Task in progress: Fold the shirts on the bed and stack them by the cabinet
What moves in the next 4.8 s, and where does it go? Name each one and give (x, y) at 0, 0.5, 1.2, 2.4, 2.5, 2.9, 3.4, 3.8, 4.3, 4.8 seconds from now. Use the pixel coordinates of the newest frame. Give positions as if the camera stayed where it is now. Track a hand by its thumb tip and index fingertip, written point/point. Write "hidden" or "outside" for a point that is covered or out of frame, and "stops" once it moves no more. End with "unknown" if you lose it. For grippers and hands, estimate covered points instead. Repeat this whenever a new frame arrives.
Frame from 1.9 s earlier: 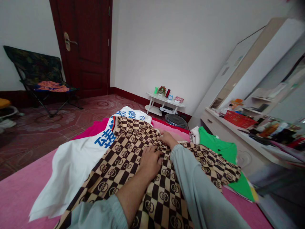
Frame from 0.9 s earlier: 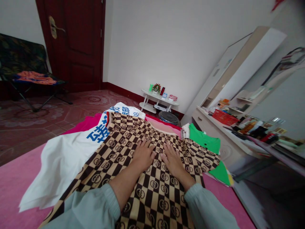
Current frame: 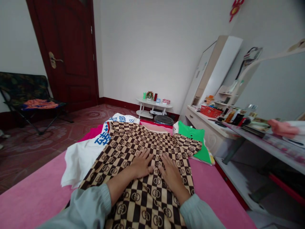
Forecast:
brown checkered and red shirt: (146, 170) (147, 161) (149, 160) (144, 170) (145, 169) (145, 167) (143, 161) (138, 160) (136, 163) (140, 163)
left hand: (155, 166)/(154, 154) (149, 139)/(150, 137) (146, 140)/(146, 134) outside outside (137, 193)/(144, 169) (136, 204)/(145, 179) (137, 204)/(145, 178) (121, 143)/(120, 136) (117, 131)/(111, 131)
right hand: (160, 165)/(161, 156) (163, 165)/(162, 157) (169, 163)/(175, 156) outside outside (162, 188)/(161, 169) (163, 145)/(162, 145) (155, 142)/(158, 138) (149, 149)/(150, 143) (150, 149)/(150, 144)

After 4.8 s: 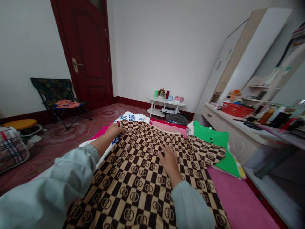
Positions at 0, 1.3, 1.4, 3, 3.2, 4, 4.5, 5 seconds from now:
brown checkered and red shirt: (149, 167) (156, 180) (157, 181) (164, 167) (161, 166) (158, 174) (164, 182) (163, 191)
left hand: (125, 130)/(120, 130) (103, 201)/(98, 198) (114, 197)/(106, 195) (159, 158)/(154, 146) (157, 154)/(151, 145) (144, 149)/(145, 142) (136, 161)/(144, 154) (97, 226)/outside
right hand: (160, 152)/(161, 146) (161, 151)/(156, 143) (163, 149)/(161, 141) (156, 134)/(156, 127) unknown

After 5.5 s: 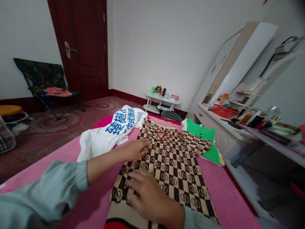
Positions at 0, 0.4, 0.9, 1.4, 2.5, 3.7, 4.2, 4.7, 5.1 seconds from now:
brown checkered and red shirt: (164, 164) (163, 159) (161, 159) (164, 157) (162, 161) (155, 163) (156, 168) (159, 172) (154, 167)
left hand: (144, 151)/(151, 145) (152, 139)/(151, 130) (151, 131)/(150, 129) (154, 128)/(152, 127) (156, 144)/(157, 137) (153, 137)/(154, 132) (156, 142)/(160, 136) (162, 140)/(165, 141) (159, 129)/(162, 130)
right hand: (130, 196)/(125, 183) (123, 200)/(119, 180) (137, 186)/(134, 167) (136, 182)/(134, 166) (137, 184)/(135, 167) (167, 127)/(170, 123) (197, 220)/(192, 203) (192, 224)/(186, 217) (164, 211)/(158, 194)

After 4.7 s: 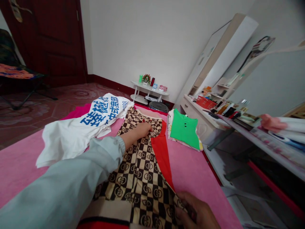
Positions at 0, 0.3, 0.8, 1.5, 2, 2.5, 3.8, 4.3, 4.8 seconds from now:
brown checkered and red shirt: (144, 162) (138, 158) (140, 150) (140, 147) (140, 148) (139, 148) stops
left hand: (148, 130)/(152, 131) (145, 120)/(148, 120) (141, 125)/(141, 128) (141, 129)/(143, 129) (138, 127)/(139, 127) (136, 124)/(136, 125) (145, 132)/(147, 128) (146, 131)/(152, 124) (136, 119)/(133, 113)
right hand: (173, 207)/(167, 200) (146, 201)/(141, 185) (156, 140)/(154, 138) (149, 120)/(148, 119) (157, 122)/(157, 118) (155, 121)/(154, 118) unknown

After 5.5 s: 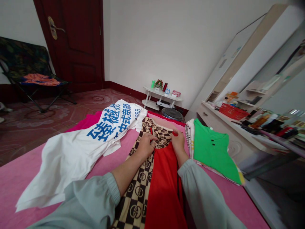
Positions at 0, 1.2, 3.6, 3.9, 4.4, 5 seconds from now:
brown checkered and red shirt: (153, 170) (144, 193) (161, 227) (154, 173) (155, 172) (156, 170)
left hand: (153, 142)/(158, 140) (146, 151)/(153, 150) (147, 215)/(145, 217) (144, 144)/(143, 132) (145, 144)/(146, 136) (140, 137)/(138, 130)
right hand: (171, 135)/(172, 130) (156, 223)/(139, 208) (205, 223)/(182, 208) (180, 156)/(183, 148) (177, 160)/(173, 150) (179, 159)/(175, 153)

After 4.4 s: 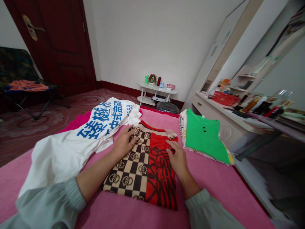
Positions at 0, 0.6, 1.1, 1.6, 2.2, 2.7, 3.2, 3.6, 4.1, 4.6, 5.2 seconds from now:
brown checkered and red shirt: (148, 162) (149, 160) (148, 159) (149, 164) (145, 171) (137, 162) (128, 174) (111, 142) (143, 197) (145, 181) (148, 178)
left hand: (137, 137)/(138, 130) (132, 131)/(129, 125) (127, 133)/(124, 129) (126, 164)/(121, 146) (131, 174)/(135, 157) (129, 179)/(136, 168) (130, 168)/(132, 167) (137, 188)/(149, 173) outside (122, 139)/(122, 134) (140, 131)/(138, 130)
right hand: (169, 148)/(165, 140) (170, 147)/(166, 142) (165, 152)/(160, 150) (165, 160)/(160, 150) (157, 157)/(157, 145) (122, 137)/(131, 133) unknown

